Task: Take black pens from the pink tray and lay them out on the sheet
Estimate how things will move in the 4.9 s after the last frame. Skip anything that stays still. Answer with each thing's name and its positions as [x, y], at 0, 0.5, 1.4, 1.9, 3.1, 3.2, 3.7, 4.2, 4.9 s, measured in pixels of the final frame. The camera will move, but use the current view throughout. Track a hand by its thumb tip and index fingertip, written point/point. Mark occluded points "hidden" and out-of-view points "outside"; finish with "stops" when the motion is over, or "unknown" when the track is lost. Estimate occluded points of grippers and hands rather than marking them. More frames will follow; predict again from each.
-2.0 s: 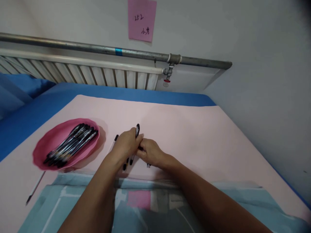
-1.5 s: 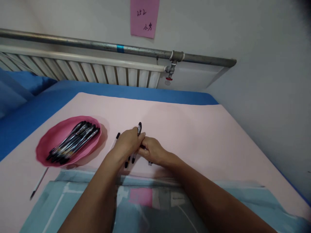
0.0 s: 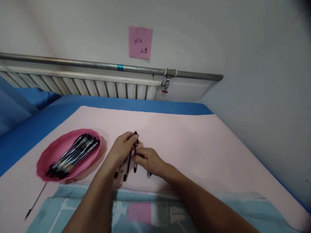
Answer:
clear pen cap with black clip: [136, 137] [127, 129] hidden hidden [129, 139] [129, 140] hidden hidden hidden
left hand: [139, 135]/[140, 140] [128, 126]/[129, 129] [137, 134]/[138, 137] [139, 135]/[140, 138] [138, 137]/[134, 143] [139, 136]/[136, 142] [139, 138]/[140, 143] [138, 138]/[139, 144] [139, 141]/[138, 147]

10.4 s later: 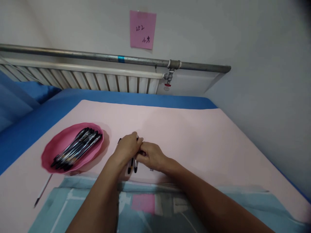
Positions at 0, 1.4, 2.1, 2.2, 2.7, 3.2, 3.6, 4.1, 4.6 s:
clear pen barrel with black grip: [137, 155] [139, 150] [142, 146] [142, 146] [141, 147] stops
left hand: [142, 137]/[138, 140] [143, 132]/[140, 138] [141, 128]/[140, 131] [141, 128]/[142, 131] [142, 129]/[139, 134] [143, 129]/[141, 135] [143, 129]/[144, 132] [143, 129]/[144, 134] [144, 130]/[144, 136]
right hand: [137, 156]/[140, 156] [139, 151]/[140, 154] [142, 146]/[138, 147] [142, 146]/[138, 147] [140, 148]/[140, 148] stops

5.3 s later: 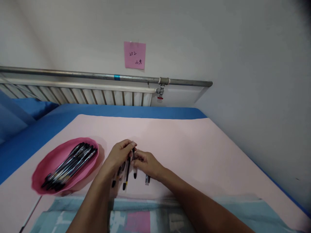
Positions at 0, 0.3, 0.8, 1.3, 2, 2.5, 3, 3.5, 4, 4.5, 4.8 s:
left hand: [135, 143]/[137, 147] [136, 142]/[134, 149] [135, 141]/[135, 145] [130, 137]/[130, 141] [131, 139]/[130, 143] [126, 135]/[128, 134] [121, 133]/[124, 134] [123, 134]/[126, 137] [125, 136]/[126, 141] [114, 134]/[115, 135] [118, 136]/[118, 134]

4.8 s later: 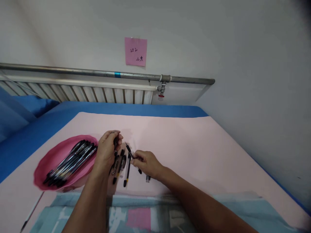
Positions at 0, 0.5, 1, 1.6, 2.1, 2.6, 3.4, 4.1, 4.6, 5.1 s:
clear pen barrel with black grip: [134, 159] [136, 156] [135, 158] [135, 157] [139, 153] [140, 151] [140, 157] [136, 166] stops
black ink refill: hidden hidden [132, 152] [109, 142] [131, 158] [134, 162] hidden hidden [144, 165] [149, 163]
clear pen cap with black clip: [116, 141] hidden hidden [95, 142] hidden hidden hidden hidden hidden hidden
left hand: [119, 134]/[119, 132] [129, 140]/[130, 139] [128, 135]/[129, 138] [98, 128]/[98, 130] [133, 142]/[129, 150] [137, 144]/[133, 152] [132, 147]/[133, 152] [133, 149]/[131, 154] [126, 145]/[125, 150] [121, 143]/[119, 149]
right hand: [133, 162]/[136, 163] [134, 158]/[136, 161] [133, 160]/[135, 163] [133, 158]/[134, 160] [136, 152]/[138, 153] [138, 151]/[139, 150] [137, 156]/[137, 144] [138, 157]/[136, 158] [143, 155]/[142, 157] [147, 163]/[147, 163]

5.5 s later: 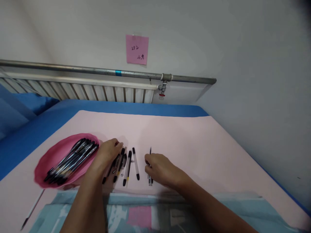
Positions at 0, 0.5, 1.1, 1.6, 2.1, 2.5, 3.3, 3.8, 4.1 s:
clear pen cap with black clip: [151, 179] [151, 182] [140, 182] [129, 177] stops
left hand: [122, 142]/[120, 147] [122, 143]/[120, 148] [123, 143]/[121, 148] [124, 144]/[122, 149] [124, 144]/[122, 149] [127, 145]/[124, 150] [137, 149]/[135, 155] [146, 149]/[143, 155] [145, 146]/[144, 153]
right hand: [149, 165]/[149, 167] [150, 170]/[149, 168] [139, 172]/[138, 171] [133, 171]/[132, 168] [138, 168]/[137, 169] [137, 169]/[138, 170] [140, 164]/[138, 166] [149, 147]/[148, 148] [153, 143]/[152, 144]

